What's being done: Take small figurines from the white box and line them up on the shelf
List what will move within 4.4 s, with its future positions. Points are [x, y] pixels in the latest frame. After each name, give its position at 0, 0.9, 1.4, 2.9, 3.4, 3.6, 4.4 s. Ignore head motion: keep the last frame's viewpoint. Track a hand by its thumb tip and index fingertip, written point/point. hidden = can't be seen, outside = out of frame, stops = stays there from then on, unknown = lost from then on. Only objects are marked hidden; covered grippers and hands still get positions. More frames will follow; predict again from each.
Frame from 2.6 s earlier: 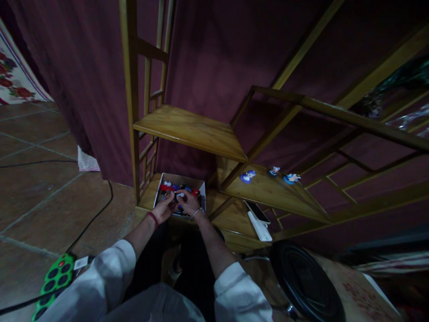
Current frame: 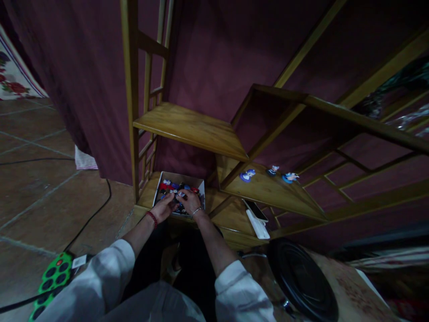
small white and dark figurine: [180, 194] [180, 194] [179, 194] [179, 195] [181, 197] [180, 196] [184, 206]
left hand: [174, 194]/[175, 196] [174, 195]/[174, 194] [175, 194]/[174, 195] [174, 194]/[176, 195] [176, 195]/[177, 196] [174, 196]/[177, 196] [178, 205]/[180, 206]
right hand: [178, 197]/[177, 193] [177, 196]/[178, 194] [177, 196]/[177, 194] [178, 198]/[176, 194] [180, 200]/[178, 195] [178, 200]/[176, 195] [183, 211]/[181, 203]

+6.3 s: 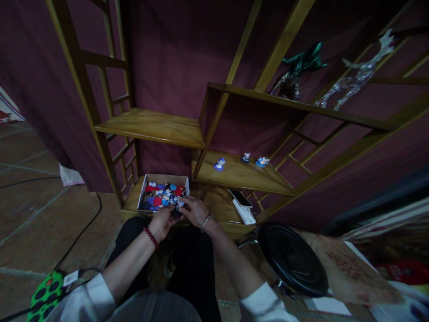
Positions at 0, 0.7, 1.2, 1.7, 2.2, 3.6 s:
small white and dark figurine: [180, 205] [187, 203] [192, 202] [201, 200] [210, 199] [230, 197]
black round figurine base: [176, 212] [183, 210] [188, 208] [198, 207] [207, 205] [226, 205]
left hand: [175, 206]/[176, 204] [182, 203]/[184, 203] [186, 202]/[189, 201] [197, 203]/[199, 202] [205, 200]/[208, 200] [228, 200]/[229, 201]
right hand: [179, 209]/[177, 203] [188, 208]/[184, 199] [193, 207]/[190, 198] [202, 205]/[200, 199] [212, 203]/[210, 198] [228, 202]/[225, 198]

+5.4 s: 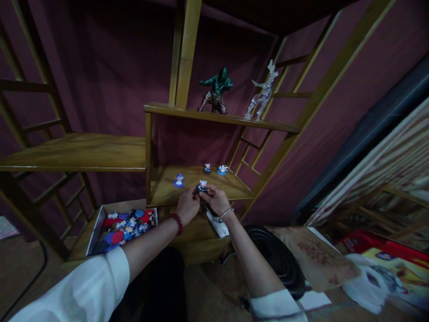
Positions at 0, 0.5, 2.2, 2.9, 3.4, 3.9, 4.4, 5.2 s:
small white and dark figurine: [202, 185] [200, 175] [195, 167] stops
black round figurine base: [201, 190] [199, 180] [195, 170] stops
left hand: [199, 197]/[203, 190] [202, 191]/[204, 182] [203, 172]/[203, 169] [203, 171]/[200, 171] stops
right hand: [200, 194]/[201, 187] [198, 182]/[198, 178] [198, 172]/[195, 169] unknown

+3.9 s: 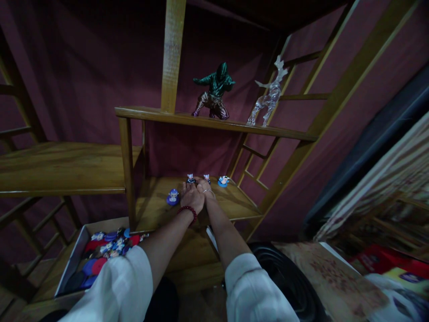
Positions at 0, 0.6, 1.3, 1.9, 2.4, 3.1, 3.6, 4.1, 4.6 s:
left hand: [200, 186]/[197, 184] [199, 186]/[196, 184] [199, 186]/[196, 184] [198, 197]/[195, 186] [199, 197]/[195, 187] [198, 197]/[194, 187] [197, 201]/[195, 187] [201, 217]/[204, 204] [190, 249]/[197, 223]
right hand: [195, 185]/[190, 180] [196, 185]/[191, 182] [196, 184]/[191, 179] [209, 186]/[213, 180] [204, 184]/[209, 180] [203, 183]/[207, 179] [204, 188]/[209, 180] [204, 196]/[205, 190] [198, 213]/[195, 209]

